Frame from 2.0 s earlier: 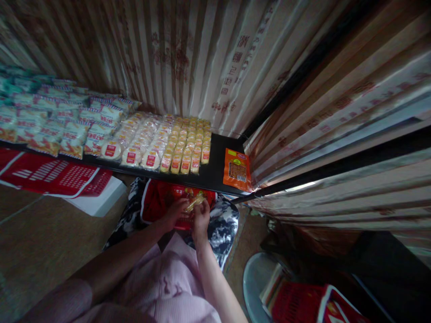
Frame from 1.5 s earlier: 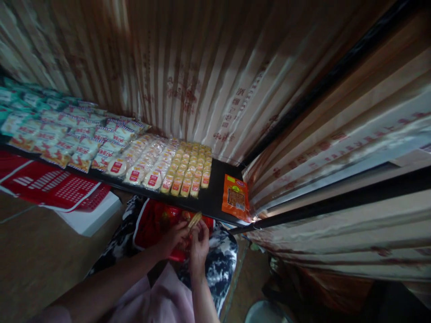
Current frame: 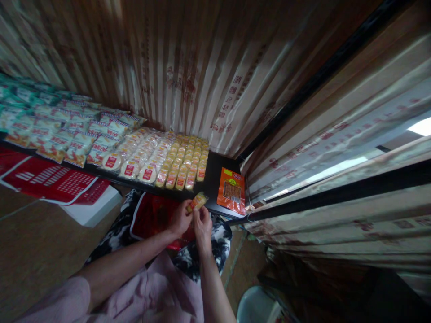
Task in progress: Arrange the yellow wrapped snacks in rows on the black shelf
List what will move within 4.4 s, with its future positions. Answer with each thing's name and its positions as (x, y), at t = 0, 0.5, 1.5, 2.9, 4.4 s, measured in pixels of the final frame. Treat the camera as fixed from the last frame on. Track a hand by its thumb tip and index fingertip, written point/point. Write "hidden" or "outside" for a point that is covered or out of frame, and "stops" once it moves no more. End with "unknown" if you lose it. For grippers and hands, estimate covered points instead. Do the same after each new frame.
yellow wrapped snack with red label: (197, 203) (201, 200) (204, 185) (202, 177) (199, 173)
left hand: (194, 212)/(194, 204) (191, 212)/(196, 201) (201, 199)/(204, 189) (196, 195)/(203, 188) (196, 193)/(202, 185)
right hand: (196, 209)/(195, 205) (198, 205)/(198, 209) (203, 190)/(204, 187) (203, 183)/(204, 183) (206, 169)/(206, 165)

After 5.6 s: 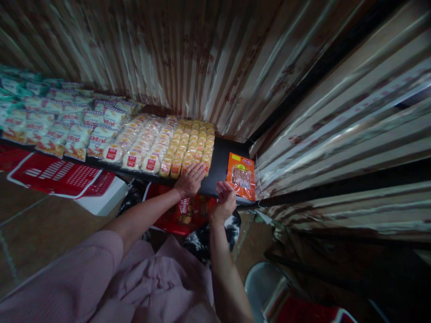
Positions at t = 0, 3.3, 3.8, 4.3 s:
yellow wrapped snack with red label: hidden (176, 215) (179, 215) (182, 207)
left hand: (200, 182)/(207, 172) (171, 216)/(176, 212) (174, 220)/(177, 218) (180, 213)/(182, 210)
right hand: (232, 192)/(224, 183) (184, 220)/(183, 217) (181, 216)/(183, 214) (182, 210)/(180, 209)

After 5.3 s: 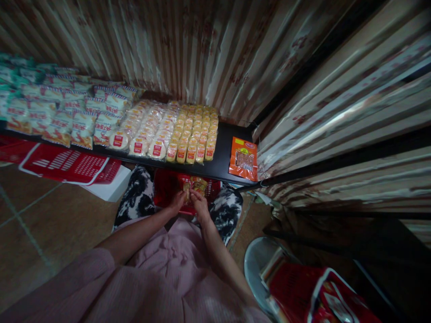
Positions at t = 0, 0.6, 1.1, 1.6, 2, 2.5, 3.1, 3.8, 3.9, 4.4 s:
yellow wrapped snack with red label: (187, 191) (189, 191) (192, 192) (198, 189) (200, 185) (203, 185) (211, 167) (213, 158) stops
left hand: (188, 192)/(189, 194) (184, 191)/(188, 192) (188, 191)/(193, 192) (201, 192)/(198, 192) (202, 187)/(198, 187) (198, 189)/(200, 185) (203, 175)/(208, 167) (203, 170)/(209, 161) (204, 170)/(209, 162) (204, 171)/(210, 165)
right hand: (191, 194)/(189, 190) (195, 193)/(192, 190) (199, 193)/(195, 191) (199, 195)/(197, 191) (197, 193)/(198, 187) (203, 191)/(205, 183) (212, 172)/(213, 166) (214, 160)/(214, 156) stops

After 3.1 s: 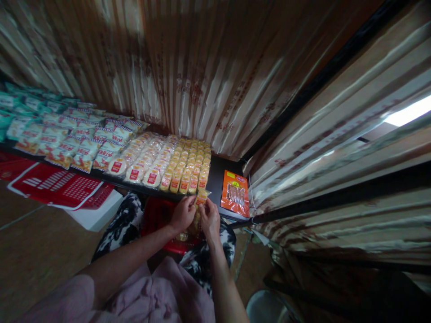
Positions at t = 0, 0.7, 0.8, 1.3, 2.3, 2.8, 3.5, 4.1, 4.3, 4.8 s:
yellow wrapped snack with red label: (201, 199) (203, 190) (203, 189) (204, 188) (204, 188) (202, 182) (202, 180) (200, 185) stops
left hand: (193, 208)/(198, 199) (194, 202)/(200, 193) (194, 202)/(201, 193) (194, 203)/(201, 197) (198, 197)/(204, 189) (199, 197)/(204, 187) stops
right hand: (202, 204)/(203, 198) (205, 192)/(206, 188) (205, 192)/(205, 187) (205, 192)/(205, 188) (214, 185)/(212, 181) (212, 179)/(210, 173) (211, 175)/(208, 170) stops

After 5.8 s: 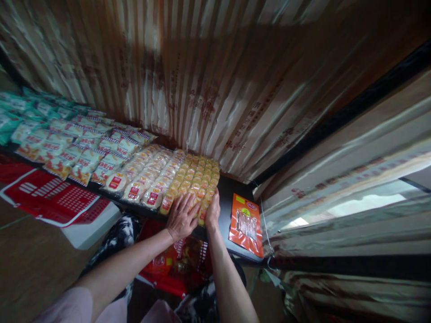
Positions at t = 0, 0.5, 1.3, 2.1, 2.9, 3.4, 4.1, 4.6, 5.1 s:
left hand: (198, 219)/(201, 205) (191, 217)/(194, 200) (129, 193)/(122, 179) (128, 188)/(125, 174) (131, 187)/(128, 174) (134, 185)/(131, 171) (155, 169)/(159, 160) (154, 168)/(158, 159) (152, 164)/(156, 157)
right hand: (218, 197)/(217, 189) (221, 197)/(221, 190) (140, 205)/(140, 190) (139, 192)/(140, 178) (140, 187)/(145, 176) (143, 183)/(147, 172) (158, 164)/(163, 158) (157, 165)/(162, 157) (158, 159)/(162, 154)

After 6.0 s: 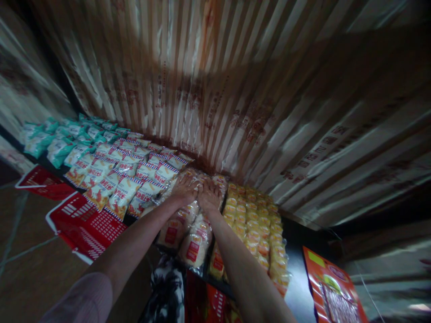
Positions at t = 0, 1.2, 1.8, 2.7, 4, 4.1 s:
left hand: (195, 190)/(199, 182) (119, 208)/(107, 194) (121, 194)/(115, 185) (116, 199)/(108, 190) (210, 234)/(214, 220) (206, 235)/(212, 222)
right hand: (202, 187)/(205, 181) (159, 208)/(157, 194) (128, 209)/(121, 195) (140, 206)/(139, 192) (216, 210)/(215, 200) (213, 208)/(212, 199)

